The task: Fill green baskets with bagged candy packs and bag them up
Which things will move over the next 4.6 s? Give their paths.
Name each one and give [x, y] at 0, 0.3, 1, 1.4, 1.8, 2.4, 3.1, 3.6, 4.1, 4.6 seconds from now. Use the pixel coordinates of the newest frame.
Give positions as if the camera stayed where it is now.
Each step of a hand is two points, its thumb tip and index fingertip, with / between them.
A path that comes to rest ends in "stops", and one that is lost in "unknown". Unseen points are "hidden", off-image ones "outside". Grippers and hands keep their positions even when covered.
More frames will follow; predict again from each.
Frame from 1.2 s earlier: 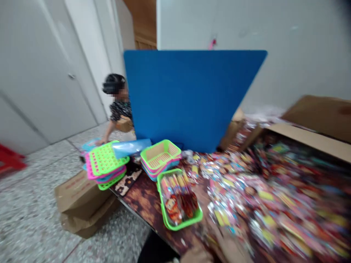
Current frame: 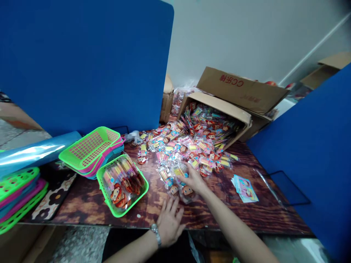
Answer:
bunch of bagged candy packs: [180, 184] [164, 186] [171, 200] [173, 200] [174, 202] [175, 202] [172, 206] stops
left hand: [185, 227]/[184, 208] [178, 225]/[182, 220] [168, 206]/[162, 184] [170, 206]/[164, 185] [169, 206]/[165, 186] [169, 208]/[164, 186] [167, 209]/[162, 186] [168, 211]/[165, 191] stops
right hand: [178, 177]/[179, 164] [165, 191]/[164, 174] [178, 205]/[173, 189] [181, 209]/[176, 190] [183, 207]/[176, 196] [185, 208]/[181, 191] [183, 210]/[178, 202] [180, 198]/[176, 187] [189, 175]/[183, 166] [178, 182]/[175, 180]

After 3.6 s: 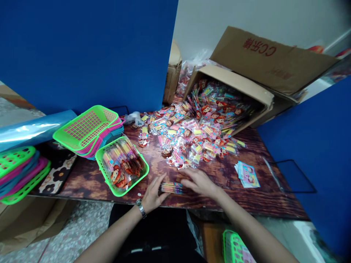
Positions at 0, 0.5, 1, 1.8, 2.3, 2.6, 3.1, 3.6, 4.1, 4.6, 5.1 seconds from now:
left hand: [168, 191]/[165, 173] [168, 191]/[166, 174] [167, 191]/[166, 174] [167, 192]/[166, 175] [167, 192]/[167, 175] [166, 192]/[166, 175] [167, 192]/[166, 175] [167, 192]/[167, 175] [167, 192]/[164, 173] [168, 193]/[168, 183] [168, 193]/[168, 187]
right hand: [181, 181]/[178, 170] [191, 159]/[186, 150] [180, 165]/[177, 163] [181, 167]/[181, 163] [188, 166]/[190, 168] [183, 168]/[184, 168] [176, 141]/[176, 138] [177, 148]/[172, 146] [173, 158]/[172, 151] [173, 164]/[169, 159] [174, 178]/[169, 166]

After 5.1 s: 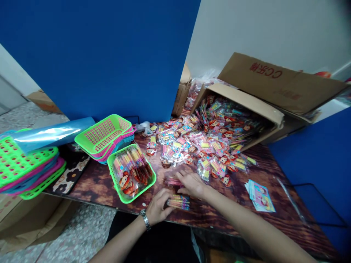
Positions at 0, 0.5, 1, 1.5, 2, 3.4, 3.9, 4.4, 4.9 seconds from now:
right hand: [180, 191]/[175, 177] [178, 192]/[176, 185] [179, 183]/[176, 184] [180, 192]/[179, 185] [186, 185]/[183, 182] [182, 171]/[181, 163] [181, 181]/[180, 172] [181, 179]/[177, 177] [182, 185]/[178, 185]

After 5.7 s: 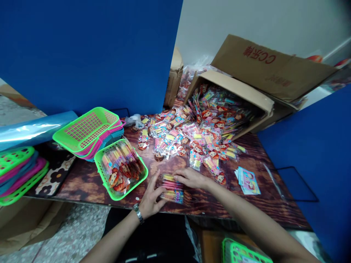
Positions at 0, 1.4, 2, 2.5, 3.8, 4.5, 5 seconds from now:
left hand: [165, 197]/[167, 193] [166, 196]/[167, 189] [169, 201]/[164, 174] [171, 196]/[169, 174] [162, 201]/[162, 188] [171, 196]/[163, 173] [173, 205]/[166, 176]
right hand: [174, 178]/[172, 179] [177, 208]/[169, 175] [178, 203]/[170, 175] [188, 187]/[187, 169] [174, 200]/[169, 176] [176, 202]/[170, 175] [183, 196]/[174, 178]

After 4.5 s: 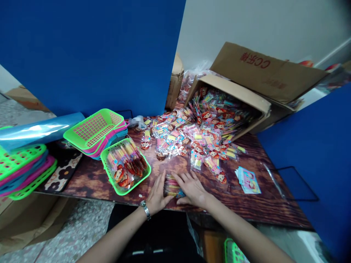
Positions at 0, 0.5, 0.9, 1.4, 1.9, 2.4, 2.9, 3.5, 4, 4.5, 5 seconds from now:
bunch of bagged candy packs: [173, 186] [176, 185] [168, 186] [159, 145] [145, 148] [133, 164] [130, 169] [125, 167] [127, 162] [124, 165] [125, 164]
left hand: [173, 194]/[165, 171] [176, 201]/[169, 173] [175, 203]/[160, 166] [139, 166]/[143, 152] [133, 175]/[135, 159] [126, 171]/[129, 165] [124, 174]/[123, 160] [118, 179]/[117, 167] [122, 177]/[125, 166] [121, 174]/[121, 156] [125, 181]/[123, 161]
right hand: [179, 200]/[172, 173] [185, 193]/[176, 176] [171, 179]/[166, 178] [160, 155]/[158, 136] [139, 155]/[141, 141] [135, 156]/[130, 159] [123, 164]/[124, 164] [121, 159]/[106, 161] [135, 146]/[119, 141] [128, 157]/[122, 151] [129, 161]/[125, 156]

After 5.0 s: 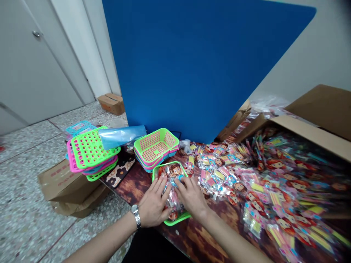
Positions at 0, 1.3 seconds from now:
left hand: [170, 208]/[174, 185] [185, 204]/[185, 174]
right hand: [177, 187]/[174, 180] [185, 194]/[179, 183]

